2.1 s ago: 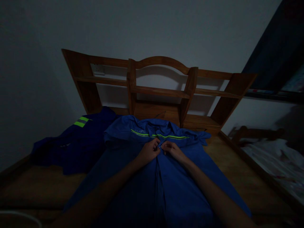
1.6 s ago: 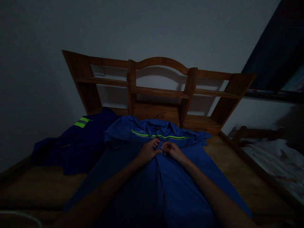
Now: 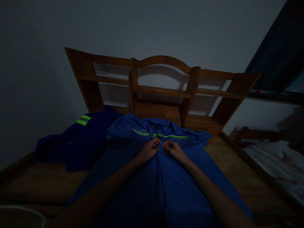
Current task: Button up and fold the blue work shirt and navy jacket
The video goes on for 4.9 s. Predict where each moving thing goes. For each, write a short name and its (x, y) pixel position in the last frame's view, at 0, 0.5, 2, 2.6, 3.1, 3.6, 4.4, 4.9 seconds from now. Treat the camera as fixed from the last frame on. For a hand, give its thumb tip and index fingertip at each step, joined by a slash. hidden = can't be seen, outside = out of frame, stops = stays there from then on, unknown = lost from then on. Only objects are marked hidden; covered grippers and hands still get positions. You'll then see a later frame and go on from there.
left hand: (159, 149)/(162, 144) (160, 149)/(161, 145) (158, 148)/(162, 145) (158, 148)/(162, 144) (159, 146)/(162, 144) (160, 148)/(159, 144) (125, 138)/(122, 130) (121, 114)/(120, 111)
right hand: (163, 146)/(163, 147) (162, 147)/(163, 147) (163, 148)/(163, 148) (163, 148)/(163, 148) (163, 148)/(163, 149) (162, 149)/(163, 148) (194, 144)/(196, 138) (200, 116)/(200, 115)

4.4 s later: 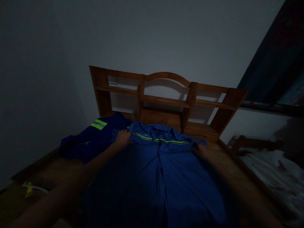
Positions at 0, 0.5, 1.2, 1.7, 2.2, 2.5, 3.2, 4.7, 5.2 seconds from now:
blue work shirt: (158, 170) (162, 170) (161, 156) stops
left hand: (132, 141)/(130, 134) (131, 120)/(130, 118) (158, 141)/(160, 142) (161, 147)/(162, 145) (161, 145)/(163, 145) (160, 145)/(164, 143) (160, 148)/(161, 147) (162, 147)/(164, 145) (163, 146)/(163, 147)
right hand: (192, 149)/(194, 144) (197, 124)/(197, 123) (175, 143)/(174, 142) (168, 149)/(165, 150) (167, 149)/(166, 150) (167, 148)/(165, 149) (167, 147)/(164, 144) (166, 146)/(166, 146) (165, 149)/(165, 147)

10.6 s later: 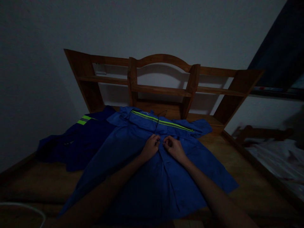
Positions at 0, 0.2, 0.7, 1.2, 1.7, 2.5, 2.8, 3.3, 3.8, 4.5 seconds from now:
right hand: (165, 144)/(164, 142) (165, 146)/(164, 143) (164, 146)/(162, 143) (165, 146)/(161, 143) (165, 146)/(161, 142) (165, 146)/(161, 142) (165, 147)/(161, 142) (164, 146)/(162, 143) (187, 142)/(193, 139) (210, 167)/(208, 161)

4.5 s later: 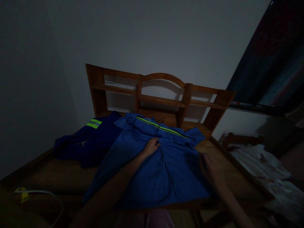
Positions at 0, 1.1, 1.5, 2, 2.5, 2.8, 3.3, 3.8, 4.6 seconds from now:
left hand: (160, 144)/(159, 144) (162, 160)/(160, 158) (161, 168)/(161, 167) (157, 168)/(159, 166) (157, 166)/(158, 163) (157, 168)/(159, 165) (156, 165)/(157, 164) (157, 165)/(155, 161) (160, 166)/(158, 163)
right hand: (200, 159)/(198, 156) (173, 170)/(168, 166) (170, 170)/(166, 164) (163, 165)/(161, 165) (163, 167)/(161, 166) (161, 167)/(162, 163) (160, 164)/(159, 161) (161, 167)/(160, 162) (165, 170)/(161, 166)

